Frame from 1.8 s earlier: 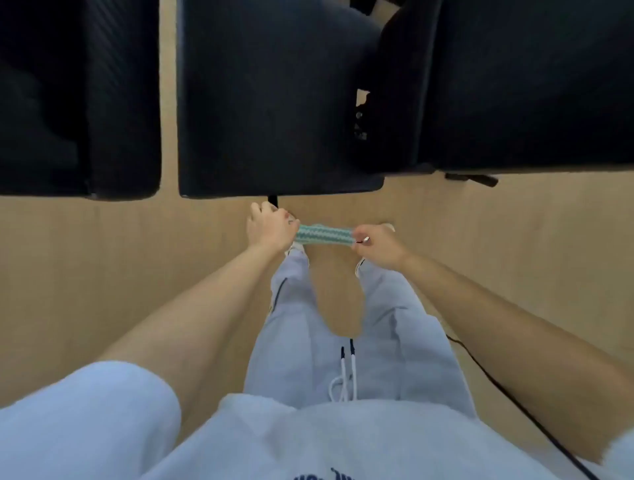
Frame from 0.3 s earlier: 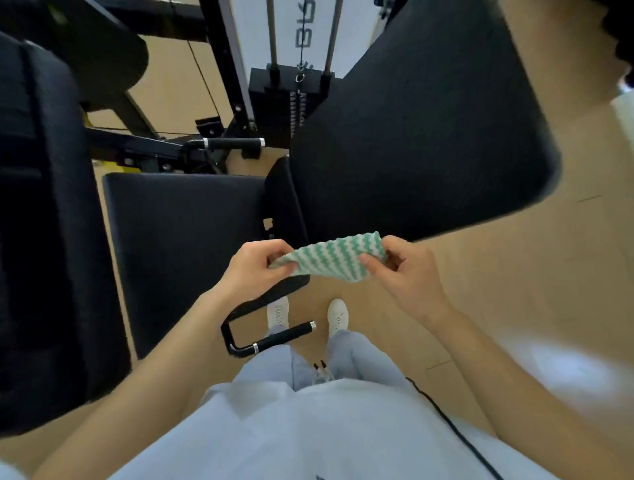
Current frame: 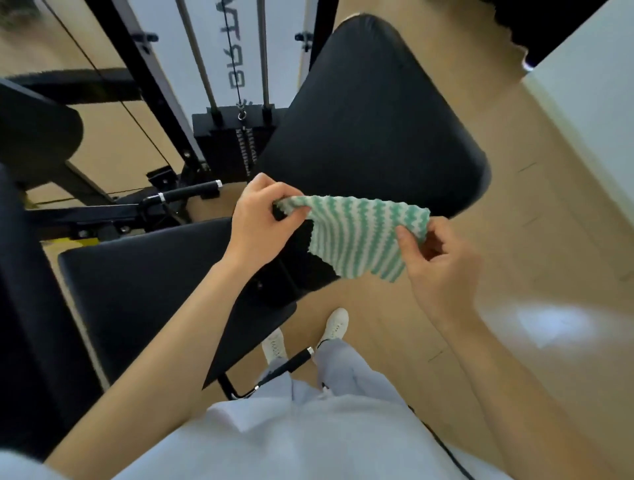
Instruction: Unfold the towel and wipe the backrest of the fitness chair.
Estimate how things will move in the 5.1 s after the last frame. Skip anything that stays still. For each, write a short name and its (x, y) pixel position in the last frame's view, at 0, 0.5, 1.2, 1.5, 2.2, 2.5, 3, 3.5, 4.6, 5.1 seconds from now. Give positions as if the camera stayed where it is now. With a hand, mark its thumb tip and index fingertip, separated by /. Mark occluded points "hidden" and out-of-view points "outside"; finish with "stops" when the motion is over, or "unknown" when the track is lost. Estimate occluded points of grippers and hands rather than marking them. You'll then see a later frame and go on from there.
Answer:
green and white striped towel: (359, 234) (420, 173) (360, 76) (351, 70) (343, 194) (294, 128) (348, 212) (266, 180) (279, 211) (282, 227)
left hand: (307, 208)/(303, 199) (440, 189)/(432, 145) (377, 54)/(364, 14) (368, 46)/(341, 14) (362, 190)/(339, 151) (297, 107)/(283, 95) (380, 212)/(342, 183) (279, 171)/(252, 171) (287, 202)/(257, 199) (287, 216)/(274, 221)
right hand: (402, 229)/(406, 238) (467, 167)/(485, 163) (441, 149)/(461, 122) (443, 150)/(462, 123) (446, 155)/(468, 137) (445, 154)/(467, 139) (446, 161)/(482, 150) (359, 236)/(371, 231) stops

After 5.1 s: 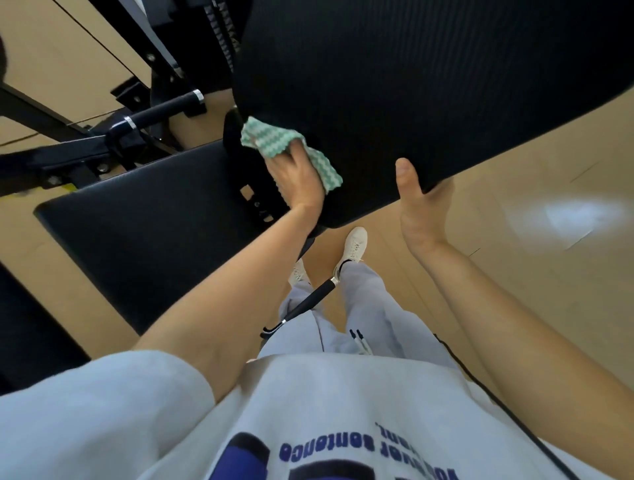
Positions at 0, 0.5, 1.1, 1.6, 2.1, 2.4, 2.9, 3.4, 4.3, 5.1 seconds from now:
green and white striped towel: (289, 150) (325, 218) (238, 149) (218, 100) (250, 141) (276, 183) (285, 222) (223, 121) (232, 172) (288, 239)
left hand: (294, 136)/(277, 142) (316, 205)/(315, 211) (233, 147)/(242, 145) (234, 106)/(218, 97) (261, 148)/(257, 136) (294, 195)/(286, 182) (280, 222)/(279, 219) (245, 130)/(238, 117) (241, 166)/(239, 169) (288, 235)/(296, 231)
right hand: (398, 162)/(411, 152) (350, 208)/(363, 202) (255, 141)/(243, 125) (237, 97)/(246, 48) (237, 97)/(246, 47) (236, 95)/(246, 45) (234, 93)/(247, 50) stops

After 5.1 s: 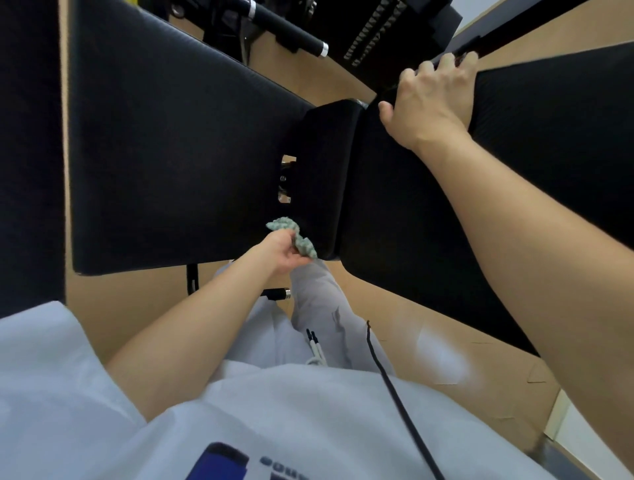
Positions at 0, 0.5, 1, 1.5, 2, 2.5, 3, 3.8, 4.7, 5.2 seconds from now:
green and white striped towel: (293, 237) (316, 133) (338, 102) (313, 150) (302, 230) (336, 101) (313, 92) (367, 98) (279, 266) (340, 265)
left hand: (295, 234)/(304, 236) (313, 147)/(312, 152) (349, 107)/(334, 93) (328, 156)/(305, 147) (317, 242)/(300, 227) (358, 102)/(339, 96) (317, 69)/(318, 87) (367, 99)/(375, 114) (273, 253)/(285, 257) (316, 264)/(320, 251)
right hand: (383, 99)/(422, 82) (384, 100)/(420, 89) (384, 98)/(420, 87) (383, 97)/(420, 85) (386, 97)/(425, 78) (385, 95)/(418, 85) (343, 142)/(356, 122) (358, 220)/(362, 195) (372, 291)/(408, 280) (406, 301)/(417, 299)

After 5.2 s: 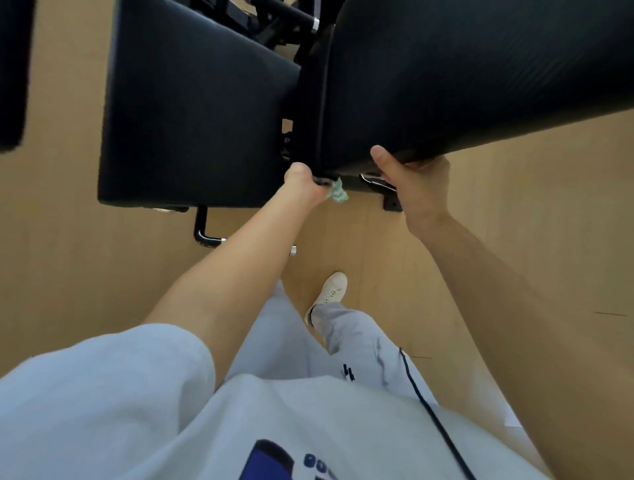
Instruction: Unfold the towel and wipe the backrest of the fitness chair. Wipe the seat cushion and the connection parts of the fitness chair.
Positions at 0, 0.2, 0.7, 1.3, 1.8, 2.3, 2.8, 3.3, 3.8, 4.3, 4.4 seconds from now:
green and white striped towel: (333, 189) (352, 184) (407, 154) outside outside outside outside outside outside outside outside
left hand: (304, 180)/(311, 175) (320, 172)/(328, 162) (394, 130)/(405, 137) outside outside outside outside outside outside outside outside
right hand: (374, 151)/(387, 149) (386, 161)/(392, 147) (410, 187)/(402, 168) outside outside outside outside outside outside outside outside

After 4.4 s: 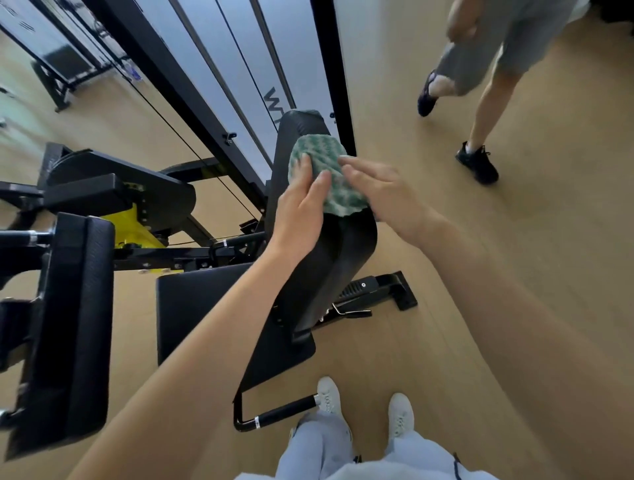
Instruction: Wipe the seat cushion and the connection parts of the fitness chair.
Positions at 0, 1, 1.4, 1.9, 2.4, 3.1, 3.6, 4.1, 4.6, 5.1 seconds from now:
green and white striped towel: (327, 175) (341, 220) (344, 233) (316, 294) (320, 283) (300, 336) (297, 350) (309, 330) (357, 377) (472, 311)
left hand: (331, 172)/(314, 156) (346, 253)/(315, 215) (340, 273)/(318, 242) (305, 318)/(299, 289) (313, 305)/(293, 275) (287, 359)/(291, 352) (286, 355)/(291, 356) (295, 344)/(299, 346) (342, 380)/(350, 364) (423, 303)/(427, 302)
right hand: (346, 175)/(335, 161) (358, 246)/(380, 212) (357, 267)/(374, 241) (326, 312)/(328, 295) (329, 300)/(336, 288) (295, 341)/(316, 327) (302, 356)/(298, 353) (317, 327)/(316, 320) (364, 372)/(355, 367) (503, 315)/(506, 306)

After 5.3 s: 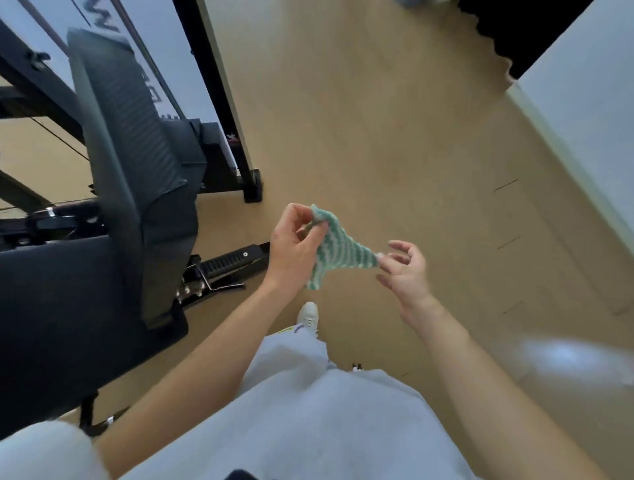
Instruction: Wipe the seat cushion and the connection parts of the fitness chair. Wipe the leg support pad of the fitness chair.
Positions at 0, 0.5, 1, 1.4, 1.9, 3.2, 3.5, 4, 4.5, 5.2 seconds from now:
green and white striped towel: (337, 247) (355, 158) (306, 79) (163, 19) (88, 52) (147, 158) (151, 186) (121, 207) (138, 235) (138, 183)
left hand: (320, 225)/(316, 226) (348, 176)/(362, 171) (328, 106)/(321, 91) (143, 81)/(94, 74) (117, 95)/(84, 111) (160, 176)/(176, 212) (158, 184)/(179, 222) (161, 186)/(180, 219) (168, 206)/(172, 231) (174, 204)/(179, 236)
right hand: (376, 256)/(384, 246) (349, 145)/(335, 156) (307, 59)/(277, 85) (207, 51)/(129, 3) (101, 69)/(52, 47) (85, 150)/(93, 178) (95, 189)/(117, 204) (79, 179)/(104, 200) (108, 237)/(122, 247) (121, 167)/(132, 180)

